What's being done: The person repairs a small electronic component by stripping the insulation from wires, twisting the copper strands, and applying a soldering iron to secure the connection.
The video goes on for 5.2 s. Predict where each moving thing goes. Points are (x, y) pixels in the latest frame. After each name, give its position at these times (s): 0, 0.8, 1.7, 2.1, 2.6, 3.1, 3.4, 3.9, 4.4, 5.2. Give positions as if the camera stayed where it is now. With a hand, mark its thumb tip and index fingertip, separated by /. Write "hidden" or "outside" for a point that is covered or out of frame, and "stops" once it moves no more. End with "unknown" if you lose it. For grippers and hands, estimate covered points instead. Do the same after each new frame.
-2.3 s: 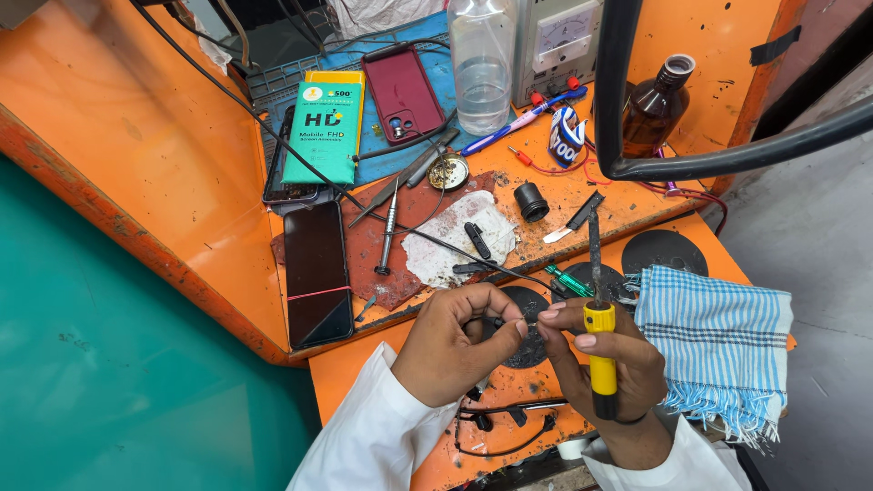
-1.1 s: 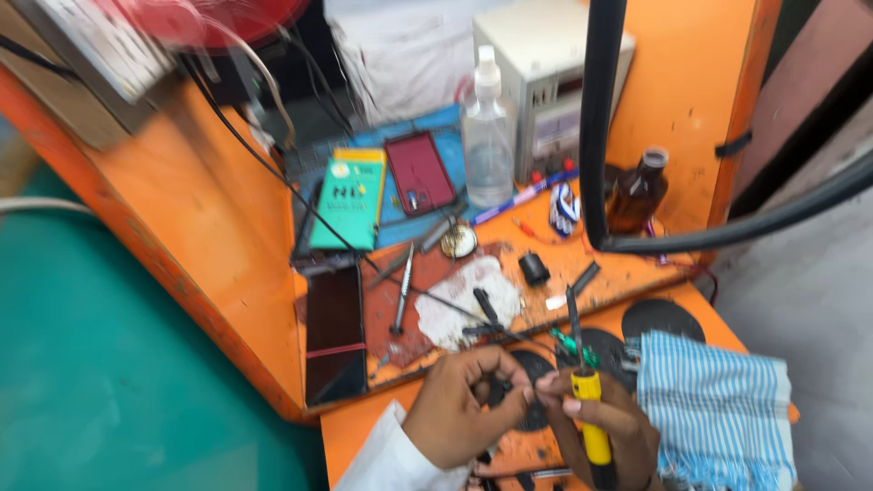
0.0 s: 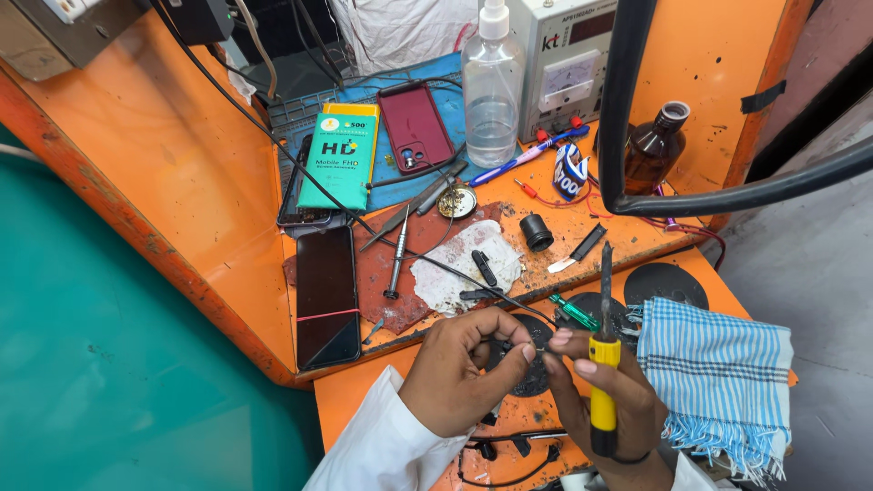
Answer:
yellow-handled soldering iron: (604, 366) (594, 355) (572, 358) (555, 354) (542, 357) (541, 354) (542, 354) (543, 353) (539, 356) (551, 353)
black neckband earphone with exposed wires: (498, 352) (500, 361) (434, 340) stops
left hand: (529, 352)/(523, 353) (526, 360)/(516, 350) (450, 323)/(444, 323) stops
right hand: (547, 361)/(587, 354) (542, 363)/(581, 348) (555, 369)/(563, 325) (536, 360)/(541, 325) (527, 364)/(530, 331) (525, 359)/(528, 329) (527, 357)/(531, 329) (527, 357)/(531, 327) (524, 361)/(525, 333) (534, 356)/(542, 325)

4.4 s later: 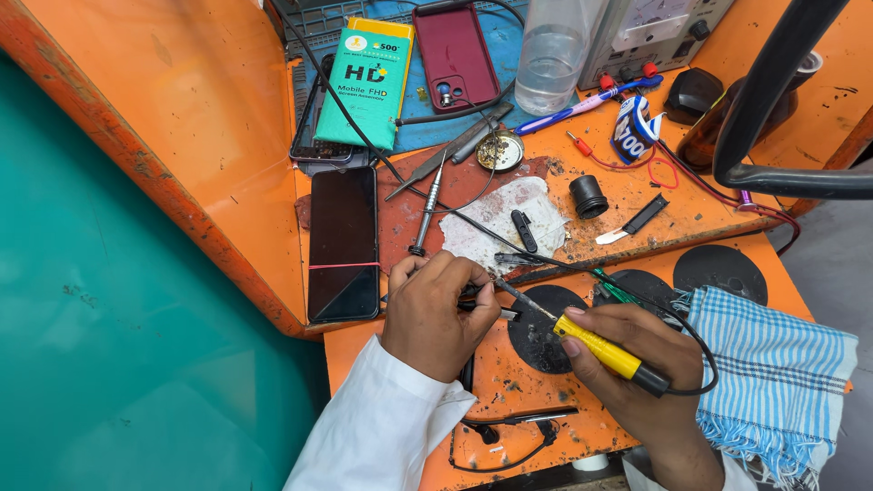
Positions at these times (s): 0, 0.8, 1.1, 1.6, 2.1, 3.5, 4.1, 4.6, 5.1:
yellow-handled soldering iron: (587, 340) (603, 339) (630, 322) (598, 348) (596, 347) (643, 285) (668, 294) (696, 311) (689, 315)
black neckband earphone with exposed wires: (471, 299) (470, 301) (502, 320) (525, 344) (522, 346) (529, 317) (536, 313) (495, 315) (484, 303)
left hand: (490, 288)/(482, 288) (491, 291)/(485, 289) (524, 319)/(512, 313) (539, 346)/(533, 335) (539, 349)/(532, 338) (553, 315)/(544, 308) (560, 311)/(550, 303) (514, 306)/(500, 302) (504, 296)/(491, 291)
right hand: (567, 343)/(574, 312) (582, 340)/(595, 306) (602, 340)/(612, 303) (557, 347)/(579, 322) (556, 350)/(578, 323) (638, 288)/(635, 250) (695, 293)/(656, 267) (762, 303)/(679, 286) (743, 306)/(673, 291)

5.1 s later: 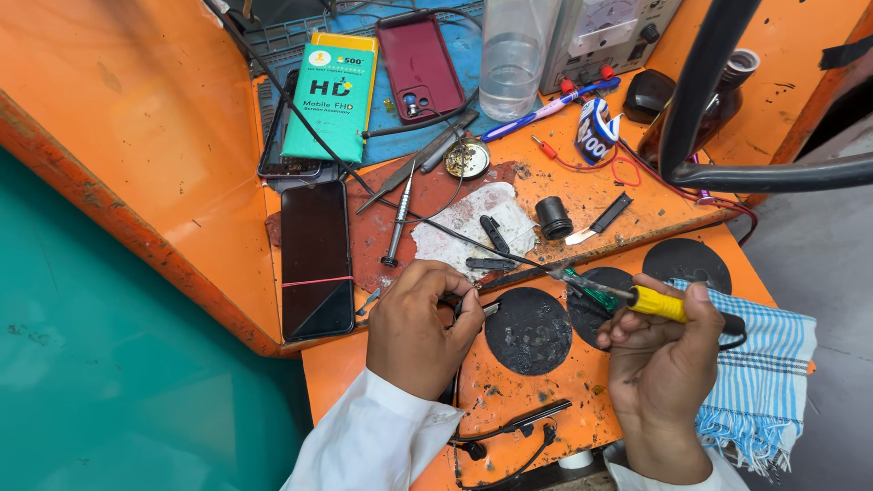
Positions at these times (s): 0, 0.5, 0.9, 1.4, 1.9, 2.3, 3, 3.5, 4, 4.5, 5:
yellow-handled soldering iron: (655, 304) (582, 329) (572, 330) (566, 337) (563, 340) (565, 340) (564, 342) (562, 342) (585, 322) (568, 333) (564, 333)
black neckband earphone with exposed wires: (456, 306) (450, 300) (446, 299) (447, 301) (445, 303) (445, 302) (444, 305) (445, 305) (472, 330) (487, 337) (486, 344)
left hand: (475, 297)/(462, 293) (470, 294)/(458, 292) (468, 292)/(455, 291) (468, 294)/(455, 292) (467, 296)/(456, 294) (467, 297)/(456, 295) (465, 298)/(455, 294) (466, 296)/(455, 293) (495, 326)/(485, 318) (506, 344)/(495, 332) (504, 351)/(500, 338)
right hand: (703, 292)/(639, 282) (592, 324)/(576, 299) (575, 327)/(563, 303) (565, 333)/(556, 308) (560, 338)/(554, 312) (566, 338)/(557, 311) (564, 339)/(557, 314) (563, 341)/(555, 314) (550, 338)/(564, 307) (527, 346)/(543, 317) (527, 349)/(542, 321)

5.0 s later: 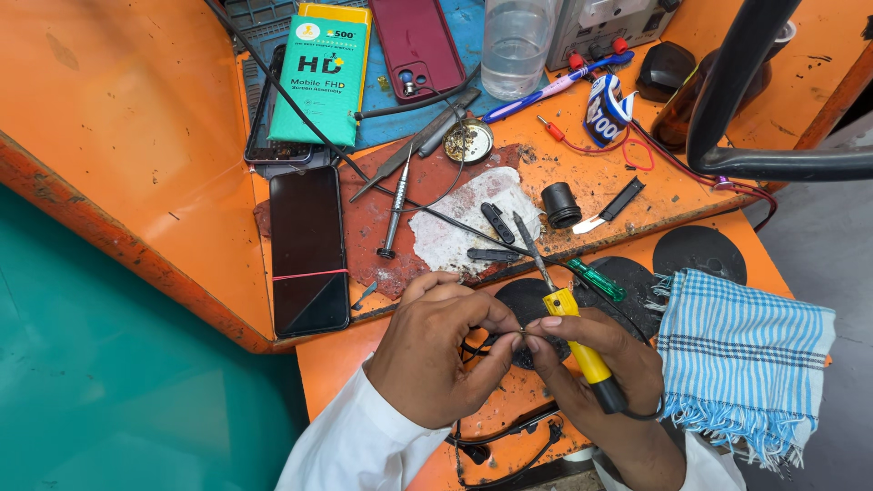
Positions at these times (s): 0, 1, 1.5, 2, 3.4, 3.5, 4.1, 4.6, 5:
yellow-handled soldering iron: (574, 329) (559, 346) (567, 342) (642, 322) (645, 327) (629, 338) (579, 351) (570, 351) (564, 358)
black neckband earphone with exposed wires: (491, 340) (489, 347) (489, 351) (469, 327) (448, 309) stops
left hand: (510, 347)/(506, 334) (511, 355)/(508, 345) (512, 358)/(507, 346) (492, 319)/(480, 312) (468, 294)/(459, 293) stops
right hand: (533, 344)/(551, 316) (527, 353)/(537, 328) (532, 351)/(546, 325) (620, 320)/(629, 288) (638, 319)/(632, 294) (622, 329)/(618, 305) (567, 341)/(569, 315) (557, 344)/(558, 318) (549, 354)/(550, 328)

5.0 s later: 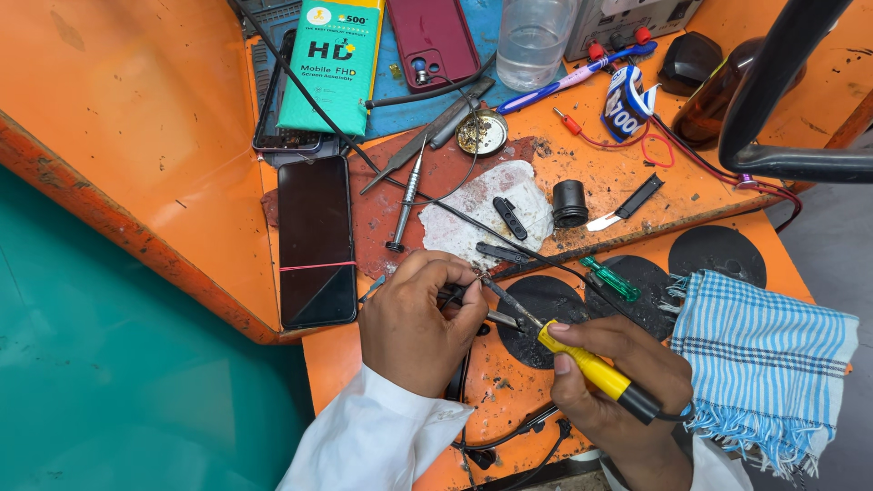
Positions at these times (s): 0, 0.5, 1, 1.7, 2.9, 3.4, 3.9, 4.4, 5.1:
yellow-handled soldering iron: (577, 353) (580, 353) (577, 353) (577, 358) (591, 342) (589, 350) (595, 346) (580, 351) (573, 353)
black neckband earphone with exposed wires: (456, 297) (455, 297) (454, 297) (457, 299) (501, 344) (503, 347) (447, 298) stops
left hand: (479, 286)/(468, 285) (479, 286)/(466, 285) (477, 285)/(466, 285) (480, 288)/(467, 286) (528, 353)/(520, 332) (525, 351)/(518, 341) (468, 287)/(459, 286) stops
right hand: (561, 349)/(562, 322) (565, 347)/(569, 320) (560, 348)/(566, 322) (561, 352)/(562, 329) (546, 351)/(569, 324) (547, 350)/(571, 332) (570, 353)/(589, 312) (562, 346)/(569, 314) (556, 348)/(562, 316)

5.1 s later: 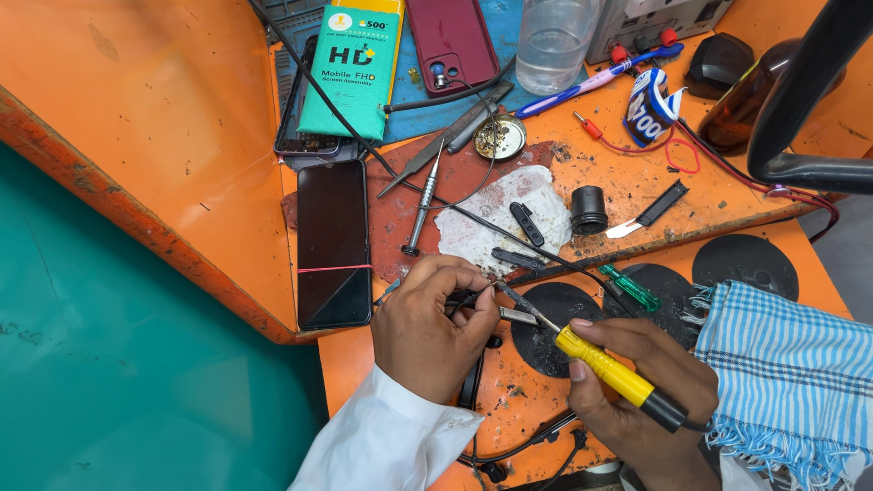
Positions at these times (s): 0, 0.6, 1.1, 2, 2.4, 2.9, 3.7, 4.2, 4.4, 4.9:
yellow-handled soldering iron: (595, 360) (586, 370) (598, 368) (626, 350) (609, 349) (631, 351) (612, 353) (637, 355) (627, 351) (614, 346)
black neckband earphone with exposed wires: (467, 300) (465, 301) (466, 301) (519, 345) (516, 343) (525, 352) (518, 343) (527, 354) stops
left hand: (489, 292)/(479, 290) (490, 293)/(480, 291) (490, 293)/(483, 291) (547, 358)/(537, 337) (548, 355)/(544, 336) (549, 367)/(545, 350) (547, 357)/(544, 346) (555, 368)/(543, 359) stops
right hand: (577, 354)/(584, 322) (570, 363)/(572, 330) (580, 355)/(589, 324) (566, 357)/(596, 326) (560, 358)/(584, 327) (573, 359)/(606, 329) (554, 365)/(589, 336) (577, 360)/(615, 335) (572, 362)/(605, 333) (569, 364)/(597, 328)

